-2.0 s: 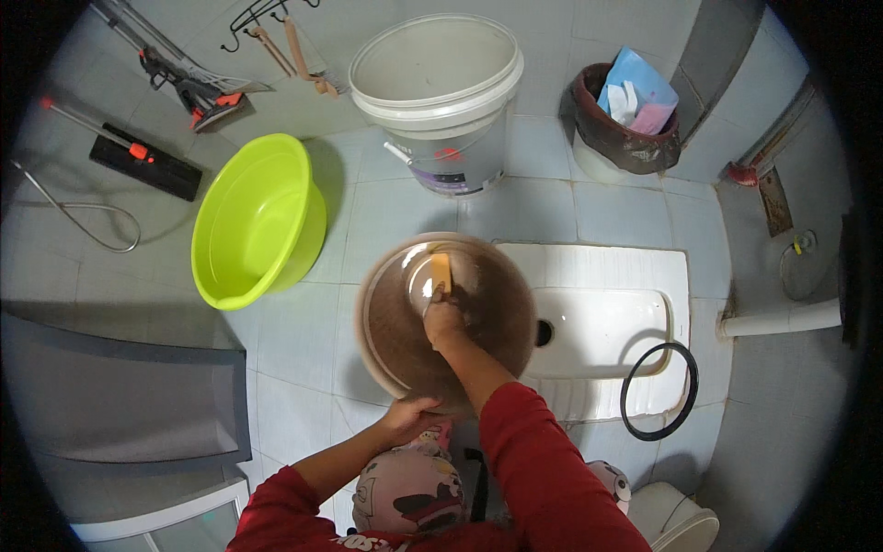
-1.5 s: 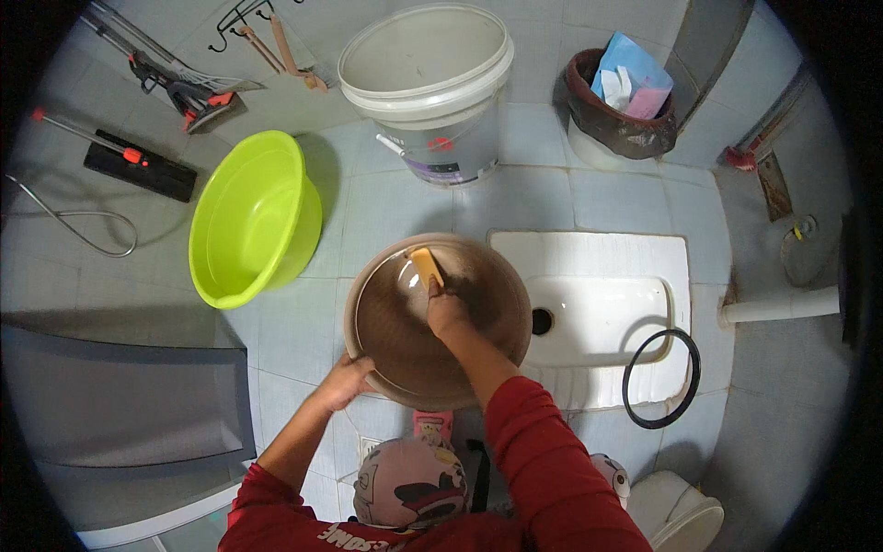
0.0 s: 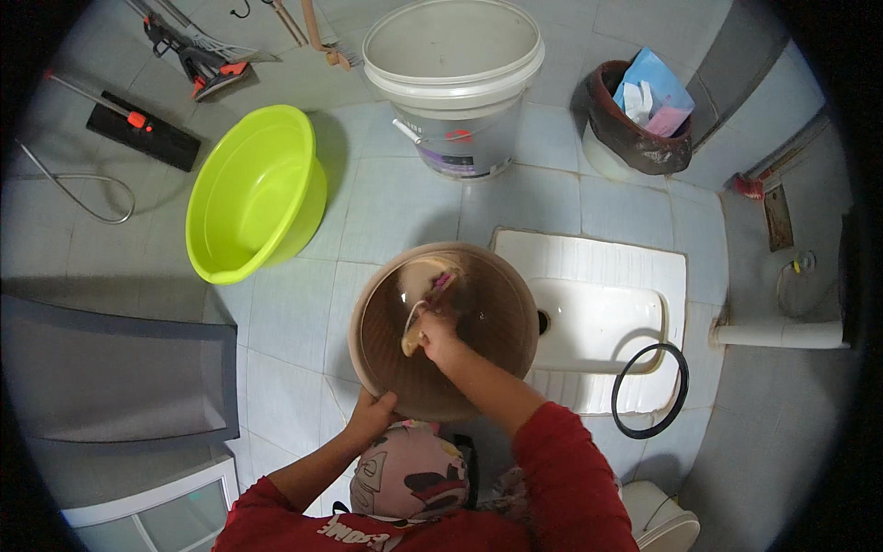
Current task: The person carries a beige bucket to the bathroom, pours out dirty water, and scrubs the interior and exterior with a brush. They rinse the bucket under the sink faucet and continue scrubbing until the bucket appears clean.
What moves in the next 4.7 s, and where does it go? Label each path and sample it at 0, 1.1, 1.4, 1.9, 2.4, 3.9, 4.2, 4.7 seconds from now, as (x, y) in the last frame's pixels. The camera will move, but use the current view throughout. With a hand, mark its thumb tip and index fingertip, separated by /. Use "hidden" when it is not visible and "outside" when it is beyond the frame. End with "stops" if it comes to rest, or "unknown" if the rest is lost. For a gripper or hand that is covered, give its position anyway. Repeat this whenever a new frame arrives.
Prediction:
beige bucket: (443, 331) (427, 324) (423, 288) (436, 267) (412, 273) (414, 279) (452, 283) (452, 280)
wooden scrub brush with pink bristles: (425, 312) (418, 299) (420, 298) (503, 246) (483, 310) (623, 289) (530, 290) (501, 286)
left hand: (392, 392)/(389, 373) (375, 381)/(381, 366) (369, 343)/(384, 337) (370, 313)/(377, 295) (334, 282)/(337, 261) (310, 317)/(334, 315) (362, 342)/(372, 338) (355, 336)/(371, 336)
right hand: (416, 304)/(430, 300) (426, 303)/(430, 295) (437, 310)/(437, 306) (531, 265)/(513, 245) (514, 336)/(499, 320) (633, 318)/(626, 287) (547, 343)/(551, 303) (517, 342)/(518, 304)

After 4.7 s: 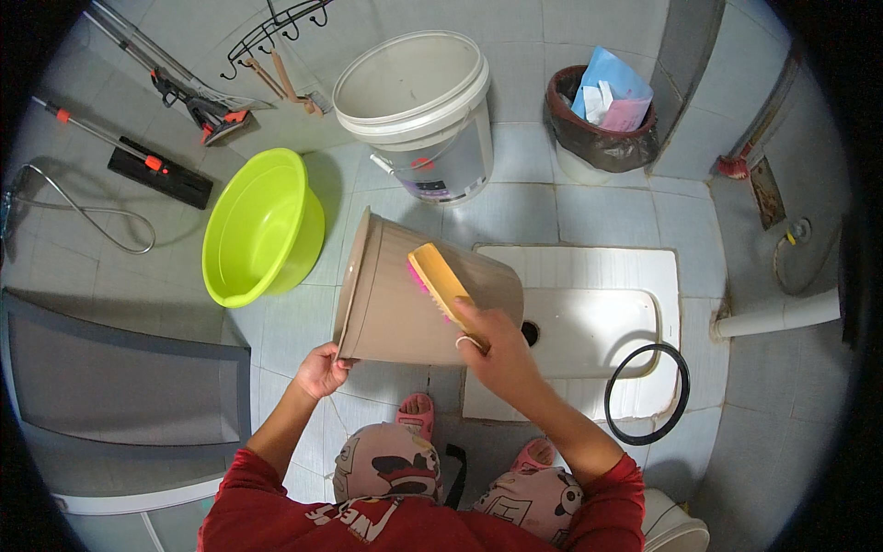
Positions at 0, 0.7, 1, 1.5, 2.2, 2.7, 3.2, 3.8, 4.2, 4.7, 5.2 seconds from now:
beige bucket: (425, 294) (403, 304) (412, 300) (433, 305) (435, 302) (443, 282) (475, 279) (737, 63) hidden hidden hidden
wooden scrub brush with pink bristles: (444, 290) (425, 321) (385, 301) (395, 270) (417, 248) (411, 263) (507, 225) hidden hidden hidden hidden
left hand: (339, 347)/(354, 347) (363, 304)/(356, 289) (367, 312)/(368, 304) (391, 316)/(383, 283) (384, 320)/(381, 292) (382, 317)/(384, 285) (393, 315)/(403, 281) (161, 33)/outside unknown
right hand: (465, 340)/(462, 305) (444, 360)/(438, 327) (403, 331)/(402, 296) (390, 293)/(396, 270) (428, 274)/(429, 241) (431, 319)/(422, 267) (510, 274)/(514, 218) unknown

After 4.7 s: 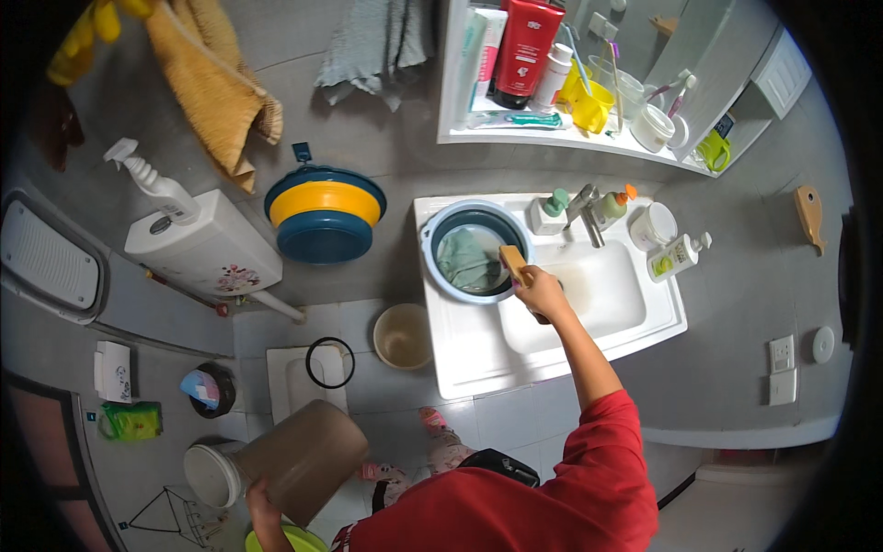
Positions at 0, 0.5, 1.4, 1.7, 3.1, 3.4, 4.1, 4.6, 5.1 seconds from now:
beige bucket: (301, 460) (325, 449) (546, 395) (576, 357) (557, 339) (557, 342) stops
wooden scrub brush with pink bristles: (519, 272) (585, 289) (572, 297) (617, 274) (570, 373) (571, 377) (574, 343) (580, 358) (583, 369)
left hand: (262, 480)/(264, 470) (277, 471)/(282, 465) (537, 456)/(503, 447) (570, 399)/(549, 390) (541, 371)/(526, 350) (542, 376)/(526, 352) (553, 388)/(536, 365) (563, 388)/(543, 361) (561, 386)/(544, 360)
right hand: (515, 289)/(521, 271) (581, 300)/(586, 288) (581, 311)/(577, 301) (622, 298)/(615, 279) (591, 379)/(573, 357) (592, 382)/(575, 363) (597, 361)/(585, 336) (601, 371)/(584, 352) (607, 376)/(591, 355)

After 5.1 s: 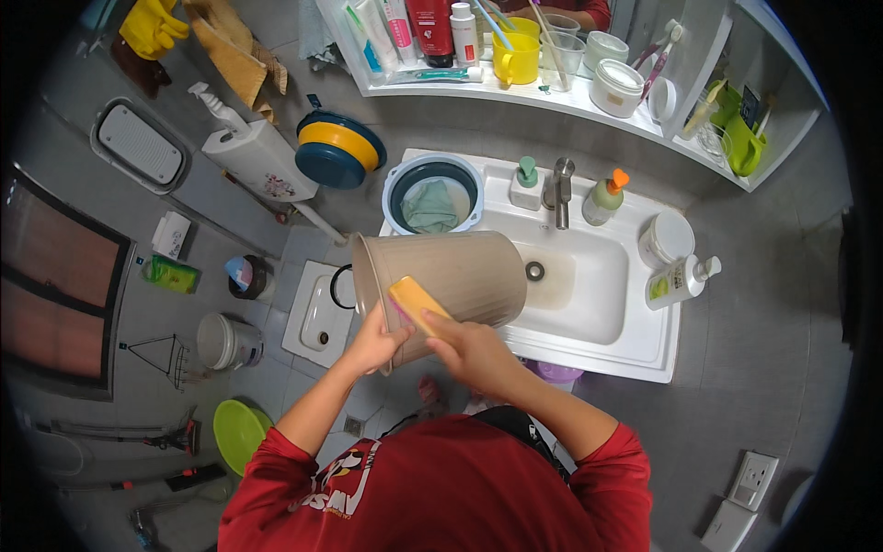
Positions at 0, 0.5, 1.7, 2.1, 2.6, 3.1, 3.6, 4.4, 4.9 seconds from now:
beige bucket: (437, 290) (438, 291) (437, 298) (436, 299) (438, 295) (436, 295) (423, 305) (413, 313) (423, 310)
wooden scrub brush with pink bristles: (419, 310) (450, 312) (428, 309) (487, 272) (460, 282) (476, 277) (513, 270) (481, 261) (498, 251)
left hand: (414, 328)/(410, 294) (423, 332)/(423, 296) (417, 350)/(417, 331) (431, 360)/(430, 344) (437, 366)/(438, 351) (426, 371)/(427, 358) (390, 346)/(389, 321) (395, 357)/(387, 338) (397, 360)/(389, 334)
right hand: (446, 335)/(443, 306) (449, 351)/(449, 322) (463, 326)/(461, 305) (486, 306)/(489, 283) (464, 312)/(462, 288) (484, 310)/(487, 286) (513, 292)/(521, 271) (476, 291)/(478, 269) (488, 273)/(491, 251)

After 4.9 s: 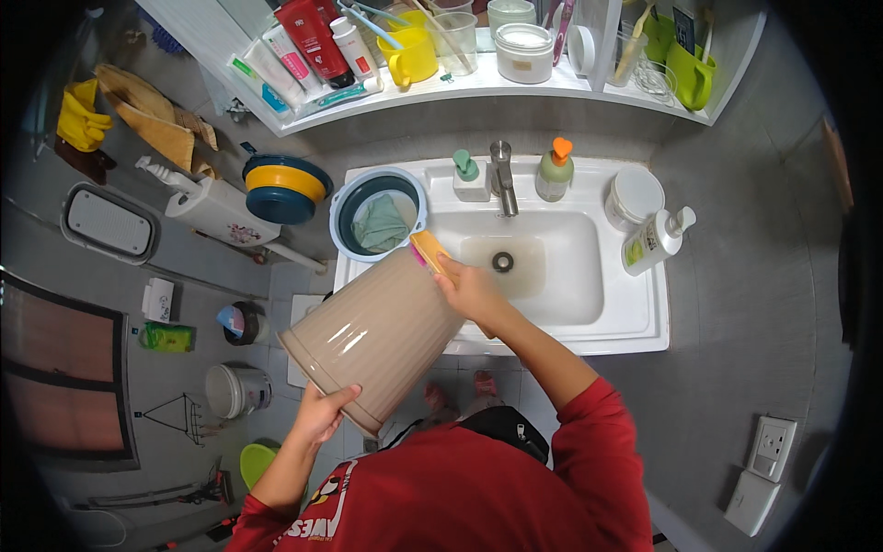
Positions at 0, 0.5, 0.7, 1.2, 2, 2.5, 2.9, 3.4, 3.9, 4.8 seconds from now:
beige bucket: (373, 337) (367, 337) (368, 339) (365, 344) (346, 344) (361, 339) (363, 336) (374, 331) (372, 332) (383, 326)
wooden scrub brush with pink bristles: (435, 261) (455, 282) (408, 311) (452, 291) (429, 304) (436, 295) (442, 296) (450, 278) (511, 270) (445, 263)
left hand: (356, 391)/(347, 367) (347, 391)/(339, 363) (345, 391)/(339, 363) (317, 384)/(321, 356) (318, 375)/(312, 363) (337, 386)/(334, 373) (342, 382)/(338, 368) (349, 388)/(347, 380) (334, 373)/(330, 364) (362, 381)/(361, 374)
right hand: (429, 286)/(430, 262) (450, 308)/(454, 283) (431, 329)/(435, 300) (451, 321)/(458, 291) (439, 332)/(438, 306) (445, 322)/(448, 298) (447, 322)/(451, 298) (457, 298)/(461, 280) (507, 283)/(512, 273) (450, 291)/(450, 272)

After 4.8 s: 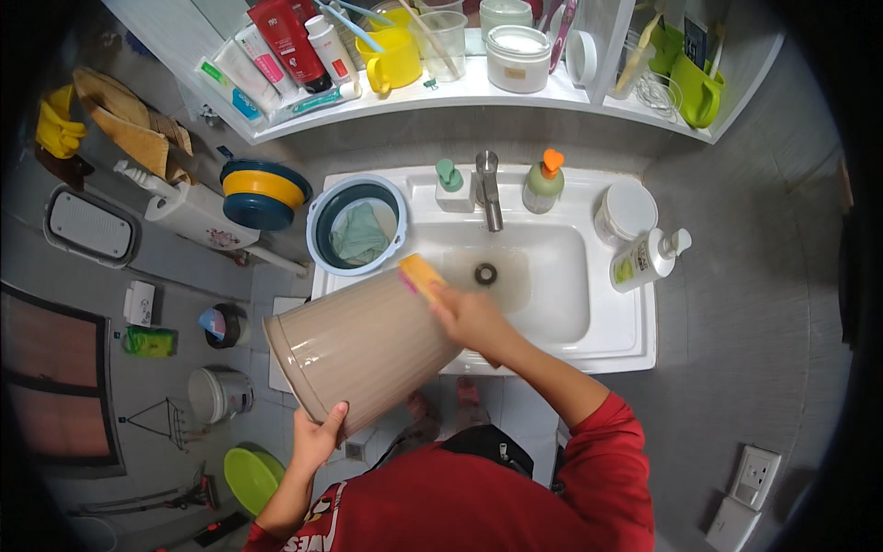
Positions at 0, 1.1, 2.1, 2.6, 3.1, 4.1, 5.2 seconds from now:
beige bucket: (362, 348) (352, 354) (365, 367) (339, 346) (342, 358) (327, 344) (325, 360)
wooden scrub brush with pink bristles: (428, 283) (444, 313) (459, 294) (433, 312) (438, 304) (440, 307) (394, 311)
left hand: (341, 405)/(340, 396) (328, 394)/(318, 372) (293, 373)/(300, 363) (293, 385)/(287, 373) (299, 397)/(294, 383) (262, 378)/(261, 367) (258, 365)/(250, 362)
right hand: (433, 313)/(433, 292) (442, 350)/(446, 322) (462, 322)/(466, 297) (434, 348)/(439, 316) (438, 338)/(444, 307) (444, 338)/(447, 308) (409, 330)/(404, 303)

